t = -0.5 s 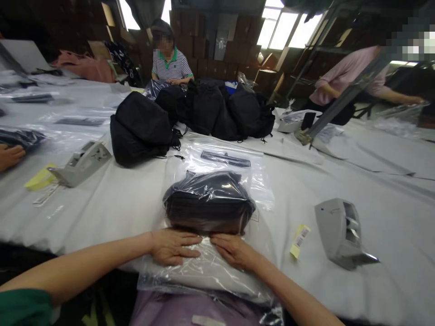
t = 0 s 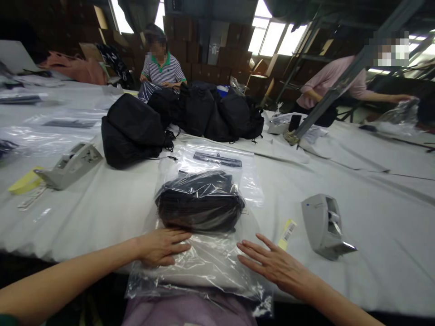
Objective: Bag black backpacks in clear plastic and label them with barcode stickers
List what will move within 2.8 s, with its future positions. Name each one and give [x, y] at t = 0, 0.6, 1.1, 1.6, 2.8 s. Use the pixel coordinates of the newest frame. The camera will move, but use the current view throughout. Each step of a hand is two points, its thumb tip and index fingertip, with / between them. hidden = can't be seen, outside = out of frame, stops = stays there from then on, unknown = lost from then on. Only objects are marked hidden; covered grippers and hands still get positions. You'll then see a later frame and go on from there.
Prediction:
black backpack in clear plastic bag: [200, 205] [201, 206] [202, 204] [201, 203] [206, 197]
left hand: [172, 263]/[190, 249] [145, 311]/[180, 264] [137, 273]/[156, 273] [135, 223]/[142, 231] [196, 197]/[193, 199]
right hand: [265, 263]/[240, 259] [259, 281]/[249, 280] [264, 253]/[256, 256] [264, 236]/[257, 239] [256, 204]/[249, 205]

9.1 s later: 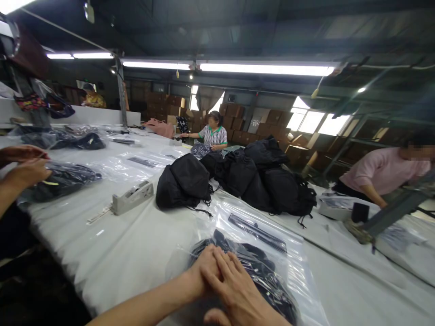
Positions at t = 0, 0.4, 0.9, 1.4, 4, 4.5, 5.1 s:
black backpack in clear plastic bag: [246, 281] [241, 281] [241, 284] [241, 290] hidden hidden [233, 297]
left hand: [236, 273]/[234, 258] [215, 288]/[224, 255] [196, 261]/[191, 263] [197, 260]/[191, 259] unknown
right hand: [210, 309]/[206, 257] [227, 294]/[223, 257] [230, 280]/[226, 261] [223, 268]/[220, 262] outside outside outside

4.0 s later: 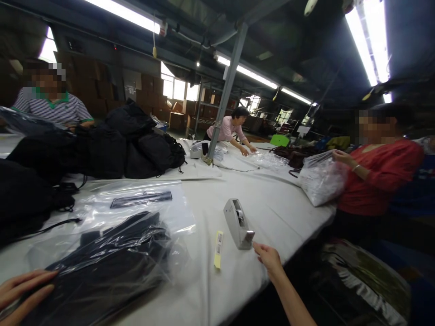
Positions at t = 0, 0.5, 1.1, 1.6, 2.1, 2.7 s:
black backpack in clear plastic bag: hidden hidden [102, 271] [79, 277] [85, 268] [89, 260]
piece of clear tape: [251, 240] [253, 241] [213, 251] [30, 284] [45, 265] [67, 240]
right hand: [253, 241]/[252, 246] [253, 241]/[253, 251] [217, 254]/[214, 256] [44, 301]/[49, 312] [58, 263]/[69, 262] [73, 233]/[82, 236]

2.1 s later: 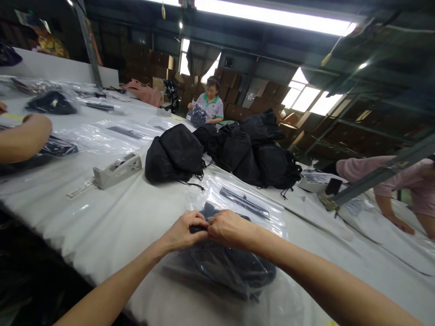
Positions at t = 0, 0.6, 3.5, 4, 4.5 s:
black backpack in clear plastic bag: [228, 254] [227, 253] [216, 281] hidden hidden
piece of clear tape: [207, 226] [220, 218] hidden hidden hidden
left hand: [208, 236]/[210, 231] [206, 239]/[210, 231] [186, 289]/[205, 275] unknown
right hand: [214, 232]/[217, 236] [226, 217]/[225, 222] outside/[284, 312] outside outside

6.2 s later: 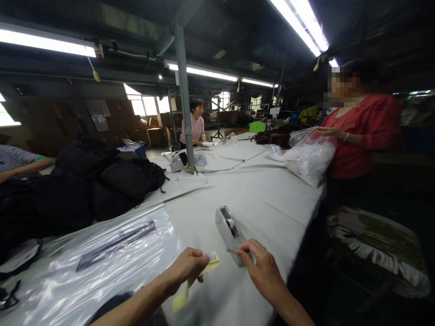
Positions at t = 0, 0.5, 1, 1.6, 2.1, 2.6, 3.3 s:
black backpack in clear plastic bag: [122, 312] [122, 312] [122, 312] outside outside outside outside
yellow barcode sticker strip: [195, 277] [184, 280] stops
white barcode sticker: [238, 253] [215, 265] [70, 299] [78, 309] outside outside outside
left hand: [214, 253]/[205, 271] [173, 247]/[172, 240] outside outside outside outside outside
right hand: [239, 249]/[240, 257] [220, 262]/[220, 265] [70, 290]/[86, 293] [78, 300]/[92, 300] outside outside outside

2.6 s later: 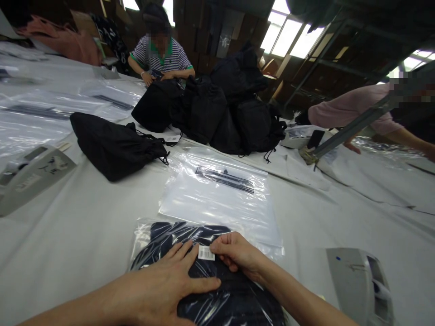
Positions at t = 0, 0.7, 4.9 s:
left hand: outside/[219, 278] outside/[216, 264] unknown
right hand: [210, 246]/[215, 254] [218, 252]/[207, 237] unknown

